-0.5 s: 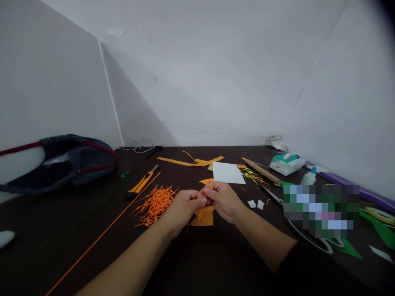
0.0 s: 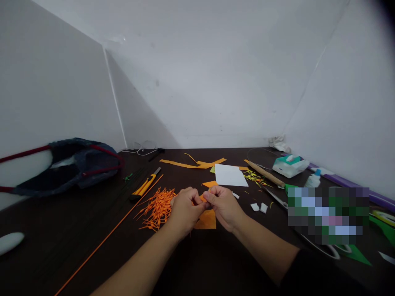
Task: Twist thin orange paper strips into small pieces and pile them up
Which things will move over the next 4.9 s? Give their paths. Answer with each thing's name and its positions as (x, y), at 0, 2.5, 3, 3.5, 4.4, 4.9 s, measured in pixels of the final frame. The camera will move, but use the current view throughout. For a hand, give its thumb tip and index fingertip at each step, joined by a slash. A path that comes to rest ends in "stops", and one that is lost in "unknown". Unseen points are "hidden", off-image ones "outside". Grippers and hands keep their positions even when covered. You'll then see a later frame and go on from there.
thin twisted orange paper strip: (204, 200) (202, 192) (208, 198) (209, 201) stops
left hand: (208, 203)/(200, 208) (204, 197)/(198, 201) (211, 204)/(203, 207) (209, 205)/(200, 206) (214, 209)/(209, 213) (214, 206)/(211, 213)
right hand: (204, 194)/(211, 199) (224, 198)/(218, 192) (210, 192)/(207, 193) (210, 192)/(212, 197) (206, 196)/(215, 203) (210, 190)/(216, 198)

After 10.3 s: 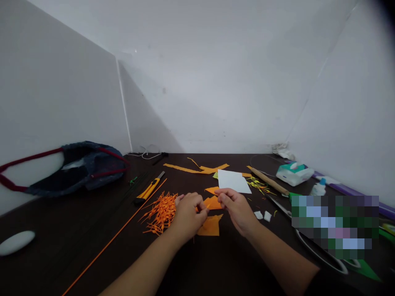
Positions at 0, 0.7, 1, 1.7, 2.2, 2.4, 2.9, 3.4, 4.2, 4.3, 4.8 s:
thin twisted orange paper strip: (211, 201) (215, 199) (207, 204) (204, 219) (205, 221) (206, 220) (207, 222) (212, 211) (214, 209) stops
left hand: (205, 209)/(203, 214) (213, 213)/(207, 208) (210, 207)/(211, 210) (212, 203)/(212, 212) (212, 204)/(212, 216) (212, 209)/(213, 217) (213, 212)/(212, 219) (214, 215)/(213, 222) (215, 211)/(212, 220) (215, 211)/(213, 220) (213, 211)/(209, 220)
right hand: (220, 194)/(217, 193) (220, 199)/(217, 201) (216, 206)/(212, 209) (233, 198)/(228, 198) (212, 207)/(213, 207) (212, 204)/(213, 206) (212, 207)/(209, 207) (216, 199)/(217, 203) (216, 202)/(215, 206) (215, 200)/(217, 207) (214, 199)/(224, 209)

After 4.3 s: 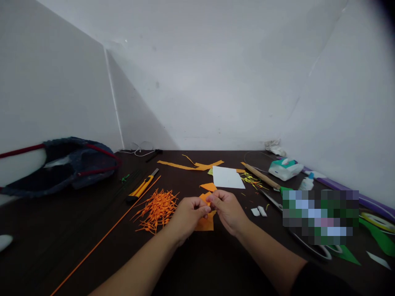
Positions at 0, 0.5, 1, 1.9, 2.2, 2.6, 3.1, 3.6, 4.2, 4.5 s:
thin twisted orange paper strip: (208, 205) (207, 202) (188, 190) hidden hidden hidden hidden hidden hidden hidden
orange paper triangle: (208, 217) (208, 217) (208, 217) (202, 221) (203, 215) (204, 209) (212, 215) (207, 215) stops
orange paper triangle: (206, 226) (206, 226) (206, 226) (202, 227) (204, 220) (205, 217) (219, 229) stops
small white paper piece: hidden (233, 197) (233, 197) (233, 197) (233, 197) (233, 197) (233, 197) (232, 195) (204, 194) (203, 198)
left hand: (210, 206)/(208, 215) (208, 206)/(203, 215) (186, 199)/(182, 205) (174, 210)/(179, 214) (201, 221)/(201, 214) (199, 211)/(194, 219) (203, 218)/(206, 220) (210, 239)/(217, 242) (206, 202)/(206, 201) (206, 203)/(205, 203)
right hand: (210, 195)/(211, 202) (209, 195)/(219, 204) (213, 190)/(214, 205) (208, 225)/(203, 221) (206, 217)/(208, 216) (213, 204)/(216, 204) (239, 205)/(240, 207) (232, 197)/(234, 197) (207, 195)/(206, 197) (207, 201)/(204, 199)

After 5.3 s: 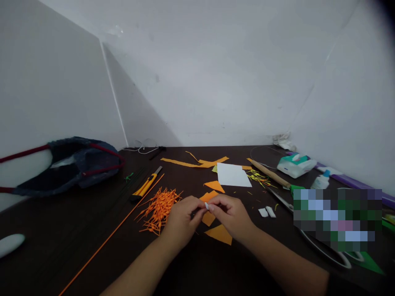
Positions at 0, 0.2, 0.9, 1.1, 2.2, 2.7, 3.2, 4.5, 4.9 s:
left hand: (206, 209)/(209, 211) (206, 206)/(209, 208) (206, 207)/(209, 213) (210, 209)/(209, 213) (209, 212)/(210, 210) (210, 211)/(212, 213) (205, 205)/(202, 200) (192, 193)/(189, 208) (195, 197)/(193, 206)
right hand: (210, 206)/(206, 208) (210, 207)/(208, 209) (211, 210)/(210, 213) (211, 210)/(210, 214) (214, 212)/(216, 211) (212, 213)/(214, 217) (207, 210)/(202, 207) (201, 243)/(197, 244) (198, 243)/(197, 247)

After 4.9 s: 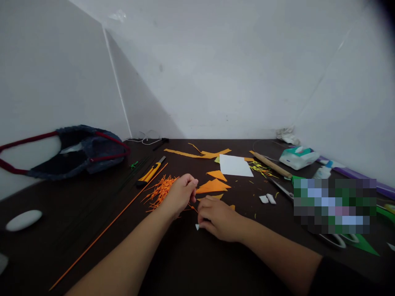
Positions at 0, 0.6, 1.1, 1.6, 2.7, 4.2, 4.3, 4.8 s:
small white paper piece: hidden (206, 189) (203, 190) (197, 188) (204, 186) (204, 195) (203, 194) (202, 189)
small white paper piece: (197, 226) (208, 192) (205, 192) (199, 202) hidden (206, 198) (207, 199) hidden
left hand: (198, 180)/(196, 188) (208, 187)/(207, 193) (205, 183)/(205, 193) (196, 186)/(195, 190) (205, 185)/(206, 191) (205, 196)/(208, 195) (203, 196)/(207, 194) (203, 186)/(203, 184)
right hand: (201, 221)/(200, 224) (213, 192)/(212, 195) (208, 192)/(207, 195) (202, 202)/(198, 202) (209, 188)/(207, 190) (207, 200)/(210, 203) (208, 201)/(211, 203) (244, 181)/(244, 185)

